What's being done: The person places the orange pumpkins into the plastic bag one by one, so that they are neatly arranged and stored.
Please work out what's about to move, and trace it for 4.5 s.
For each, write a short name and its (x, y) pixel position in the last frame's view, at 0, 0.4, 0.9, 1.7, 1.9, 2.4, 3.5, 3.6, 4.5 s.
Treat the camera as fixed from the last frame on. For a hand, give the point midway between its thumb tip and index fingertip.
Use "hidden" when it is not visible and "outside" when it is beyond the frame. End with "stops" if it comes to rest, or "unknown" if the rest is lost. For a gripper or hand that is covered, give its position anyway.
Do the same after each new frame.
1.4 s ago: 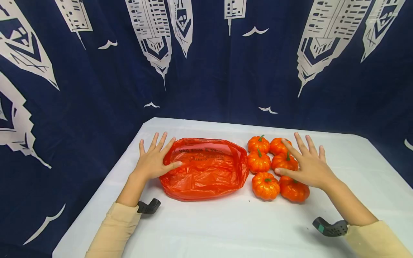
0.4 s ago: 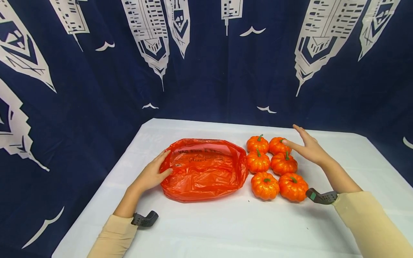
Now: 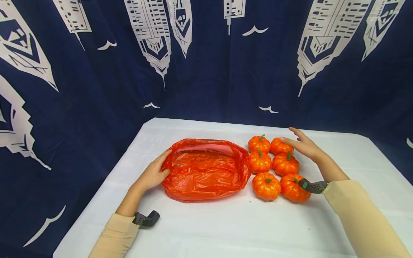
small orange pumpkin: (281, 146) (281, 146) (280, 146) (282, 141) (280, 139) (270, 137) (230, 142) (225, 143) (194, 154)
right hand: (291, 133) (288, 137) (285, 143) (288, 137) (286, 134) (276, 132) (236, 137) (231, 139) (198, 150)

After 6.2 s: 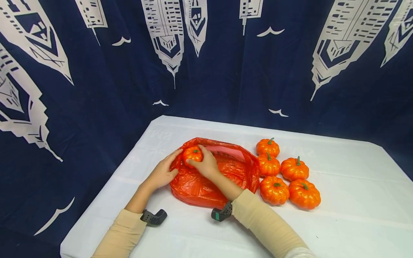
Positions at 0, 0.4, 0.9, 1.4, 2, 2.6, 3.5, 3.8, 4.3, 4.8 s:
right hand: (198, 152) (198, 152) (199, 153) (205, 153) (216, 155) (234, 158) (272, 155) (287, 152) (308, 152) (308, 159)

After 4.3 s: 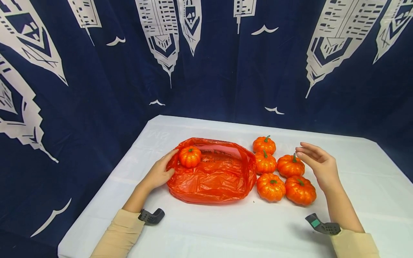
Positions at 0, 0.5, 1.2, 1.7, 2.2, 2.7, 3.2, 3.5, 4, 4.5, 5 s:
small orange pumpkin: (290, 166) (290, 166) (291, 166) (291, 165) (292, 159) (285, 153) (270, 148) (261, 147) (245, 148) (227, 153) (214, 155)
right hand: (303, 149) (304, 156) (298, 160) (299, 158) (302, 152) (295, 145) (280, 141) (271, 140) (253, 141) (235, 146) (220, 149)

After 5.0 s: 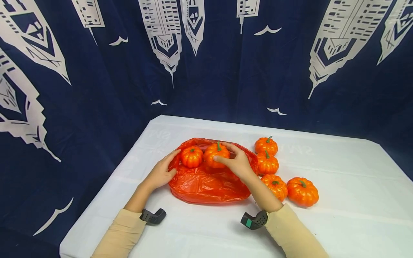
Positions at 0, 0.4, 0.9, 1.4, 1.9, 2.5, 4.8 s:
right hand: (222, 149) (221, 151) (222, 152) (222, 153) (225, 152) (232, 154) (318, 178)

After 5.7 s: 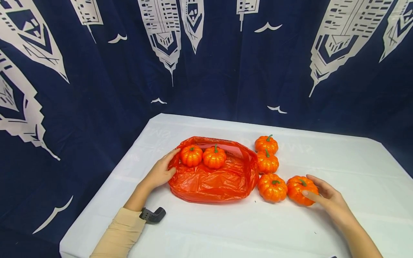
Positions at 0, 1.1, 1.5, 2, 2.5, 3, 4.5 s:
small orange pumpkin: (302, 190) (303, 187) (297, 175) (279, 161) (260, 155) (242, 154) (235, 156)
right hand: (310, 182) (311, 179) (305, 168) (286, 154) (268, 148) (249, 147) (244, 150)

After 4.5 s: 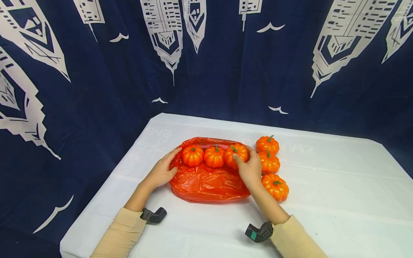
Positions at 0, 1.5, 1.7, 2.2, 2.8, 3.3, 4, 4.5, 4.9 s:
right hand: (245, 150) (242, 156) (241, 156) (243, 151) (261, 138) (271, 127) (280, 127) (277, 136) (274, 140)

